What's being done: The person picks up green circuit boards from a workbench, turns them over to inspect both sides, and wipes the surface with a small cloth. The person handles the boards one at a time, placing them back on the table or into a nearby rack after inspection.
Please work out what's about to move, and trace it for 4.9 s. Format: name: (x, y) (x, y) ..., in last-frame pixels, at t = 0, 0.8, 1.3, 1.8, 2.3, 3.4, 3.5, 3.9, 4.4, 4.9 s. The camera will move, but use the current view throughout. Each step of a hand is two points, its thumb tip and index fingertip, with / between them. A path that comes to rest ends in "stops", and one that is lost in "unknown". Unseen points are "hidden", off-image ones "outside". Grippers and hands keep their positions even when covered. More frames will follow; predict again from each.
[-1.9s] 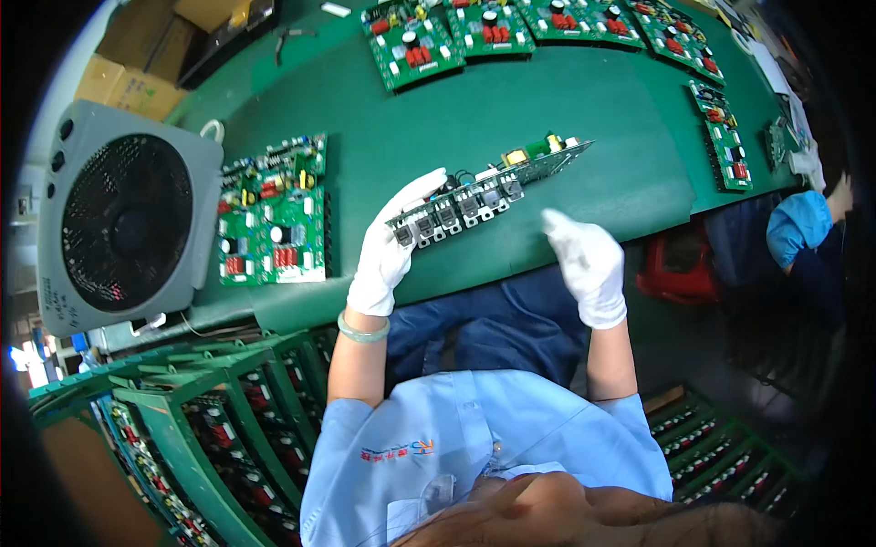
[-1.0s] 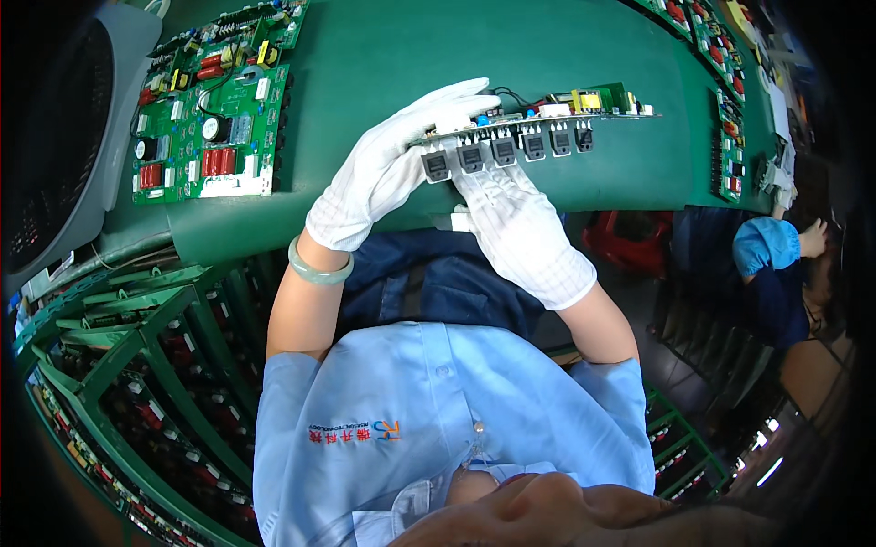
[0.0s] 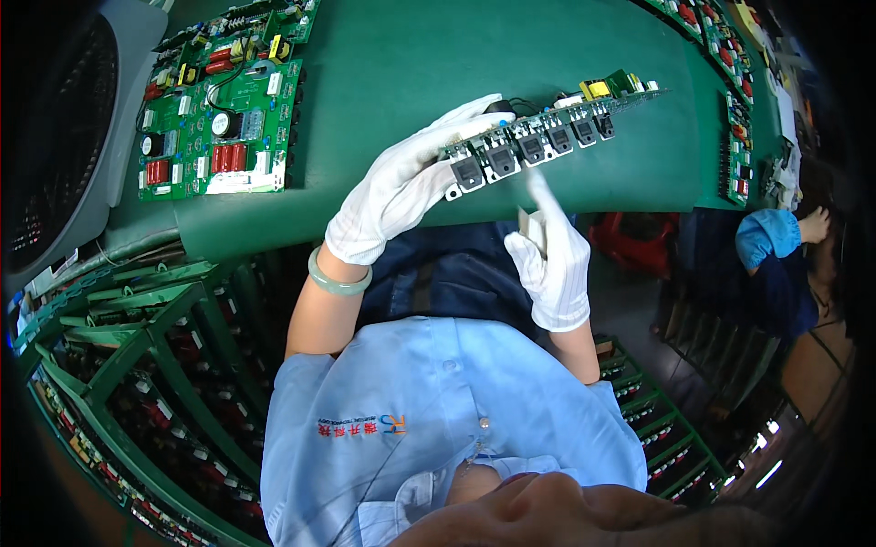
small flat scraper blade: (530, 227) hidden hidden hidden (483, 214) (494, 220) stops
left hand: (463, 157)/(494, 117) (453, 174)/(501, 127) (456, 172)/(504, 126) (455, 172)/(499, 128) (457, 179)/(505, 129) unknown
right hand: (508, 227)/(525, 180) (507, 216)/(513, 195) (505, 211)/(510, 198) (507, 210)/(512, 196) (483, 221)/(490, 207) (495, 227)/(502, 212) (493, 228)/(501, 214) stops

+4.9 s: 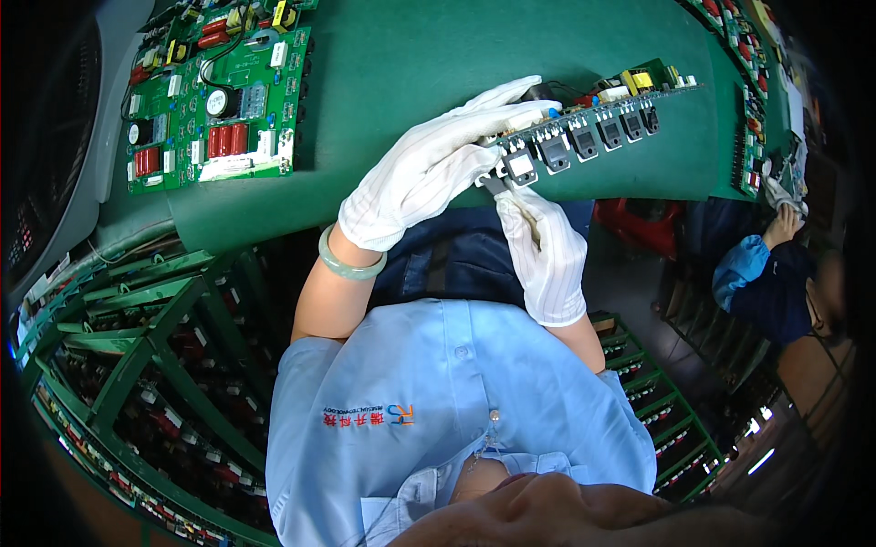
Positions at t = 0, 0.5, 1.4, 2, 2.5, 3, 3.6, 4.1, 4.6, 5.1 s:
green circuit board: (589, 116) (588, 115) (587, 135) (594, 140) (589, 140) (578, 146) stops
small flat scraper blade: (513, 204) (512, 202) (567, 197) (542, 211) (542, 209) (555, 210) (570, 210) (613, 209) (583, 210) (576, 210)
right hand: (512, 211)/(520, 196) (508, 212)/(516, 198) (561, 216)/(567, 191) (526, 212)/(537, 194) (532, 210)/(540, 198) (604, 198)/(602, 182) (562, 202)/(577, 192) (599, 198)/(610, 184) (571, 202)/(577, 192) (561, 204)/(570, 191)

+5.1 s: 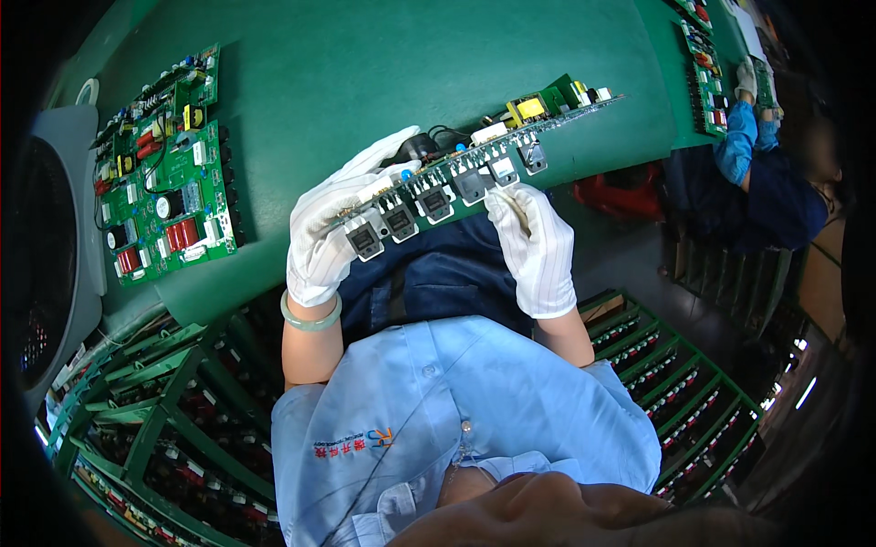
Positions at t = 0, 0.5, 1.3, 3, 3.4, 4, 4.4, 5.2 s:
green circuit board: (468, 157) (434, 93) (435, 137) (437, 137) (422, 137) (444, 154) (460, 169) (462, 173)
small flat scraper blade: (515, 209) (507, 207) hidden (520, 231) (627, 183) (554, 181) (533, 202) (527, 213)
left hand: (362, 225)/(398, 168) (394, 174)/(411, 137) (343, 182)/(317, 108) (339, 172)/(309, 105) (316, 168)/(306, 123) (380, 212)/(336, 152) (396, 227)/(362, 183) (396, 229)/(360, 181)
right hand: (497, 208)/(505, 192) (482, 241)/(501, 174) (592, 144)/(615, 101) (529, 216)/(504, 161) (592, 155)/(600, 128) (547, 197)/(555, 171) (522, 207)/(532, 191) (509, 213)/(520, 198)

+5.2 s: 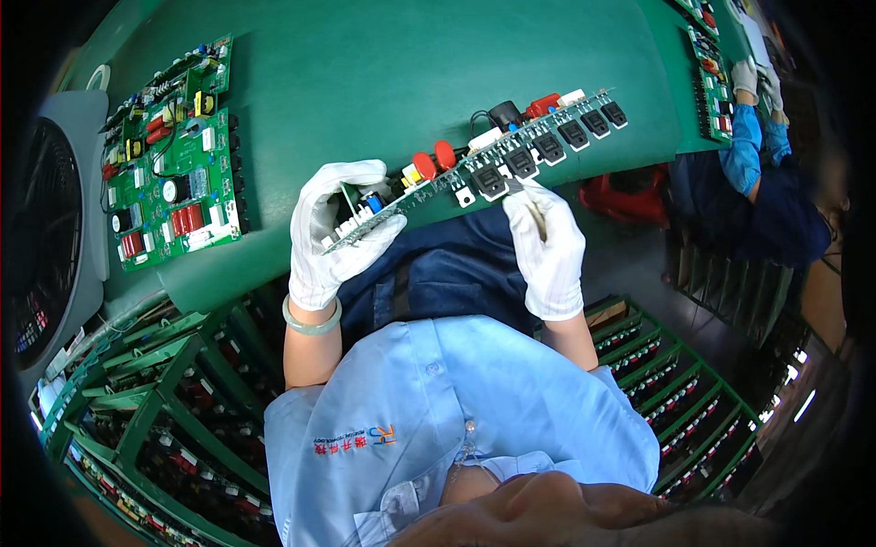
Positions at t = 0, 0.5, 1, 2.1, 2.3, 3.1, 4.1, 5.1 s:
green circuit board: (469, 167) (470, 168) (446, 171) (411, 127) (416, 138) (402, 141) (403, 146) (409, 145)
small flat scraper blade: (532, 211) (516, 211) (539, 228) (600, 118) (597, 121) (593, 123) (596, 129) (596, 120)
left hand: (401, 221)/(368, 171) (400, 222)/(366, 169) (350, 209)/(322, 142) (297, 139)/(308, 120) (259, 154)/(295, 130) (229, 174)/(259, 141) (232, 186)/(262, 158) (250, 176)/(283, 149)
right hand: (515, 210)/(526, 195) (501, 210)/(513, 194) (524, 223)/(528, 211) (550, 133)/(530, 93) (549, 138)/(523, 90) (540, 139)/(521, 93) (541, 138)/(524, 99) (549, 129)/(533, 95)

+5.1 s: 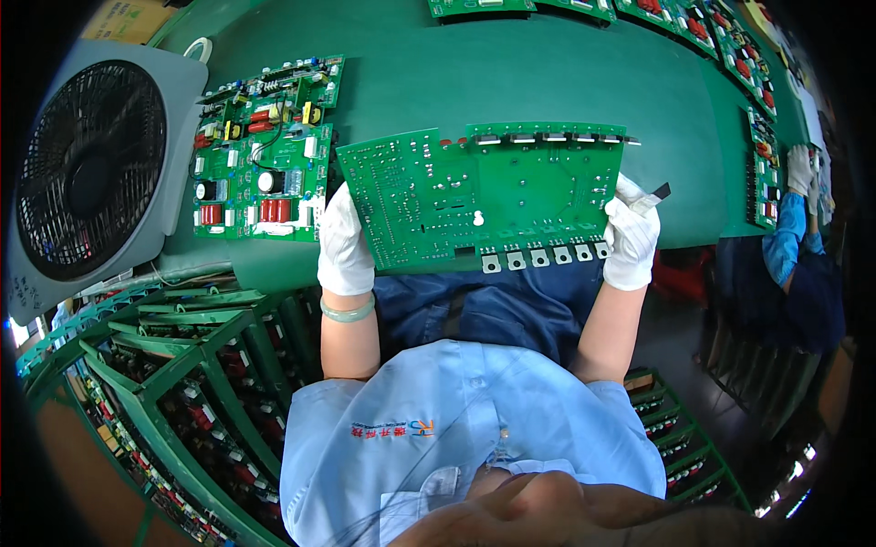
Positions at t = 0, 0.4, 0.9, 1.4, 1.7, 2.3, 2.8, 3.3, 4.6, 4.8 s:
green circuit board: (486, 196) (484, 193) (485, 193) (480, 193) (474, 182) (473, 180) (473, 181) (480, 190) stops
small flat scraper blade: (650, 200) (648, 192) (649, 191) (643, 191) (626, 184) (623, 186) (628, 185) (640, 189) stops
left hand: (344, 190)/(374, 172) (345, 193)/(381, 163) (345, 192)/(384, 162) (340, 187)/(374, 164) (326, 185)/(354, 166) (319, 183)/(356, 161) (329, 182)/(361, 167) (347, 190)/(378, 161) (355, 196)/(391, 156) (352, 197)/(389, 159)
right hand: (608, 203)/(599, 168) (606, 191)/(599, 161) (609, 192)/(598, 160) (599, 194)/(590, 163) (586, 187)/(575, 161) (588, 188)/(576, 159) (590, 189)/(580, 162) (600, 191)/(588, 156) (610, 189)/(599, 160) (609, 191)/(599, 162)

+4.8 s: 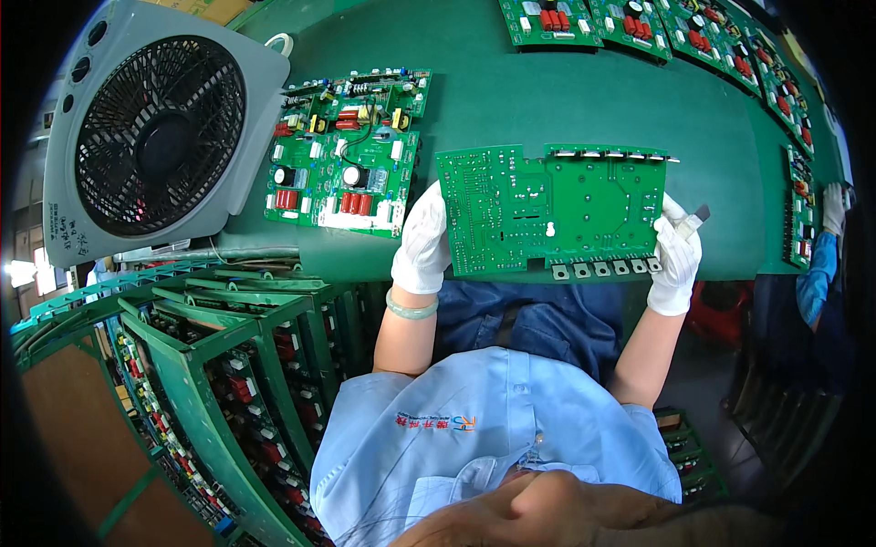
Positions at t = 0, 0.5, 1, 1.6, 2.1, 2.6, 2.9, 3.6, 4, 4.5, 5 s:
green circuit board: (553, 211) (553, 208) (552, 207) (557, 210) (595, 204) (593, 183) (586, 162) (574, 160) (576, 165) (568, 162) (566, 162)
green circuit board: (799, 206) (799, 206) (799, 206) (799, 206) (799, 206) (799, 206) (799, 206) (793, 204) (716, 188) (660, 155) (649, 171)
small flat scraper blade: (693, 222) (693, 221) (693, 220) (684, 217) (648, 248) (602, 283) hidden hidden hidden hidden hidden
left hand: (435, 201)/(467, 171) (433, 195)/(466, 171) (433, 194)/(467, 172) (445, 212)/(481, 165) (496, 188)/(510, 144) (556, 213)/(563, 162) (577, 250)/(595, 199) (580, 249)/(593, 200) (583, 250)/(600, 200) (586, 241)/(595, 188) (583, 267)/(585, 215)
right hand: (660, 221)/(653, 193) (664, 218)/(655, 191) (664, 217)/(655, 191) (649, 217)/(646, 194) (666, 237)/(670, 213) (608, 265)/(606, 241) (768, 217)/(777, 207) (800, 206)/(802, 216) (717, 208)/(733, 199) (660, 182)/(678, 172) (704, 179)/(716, 154)

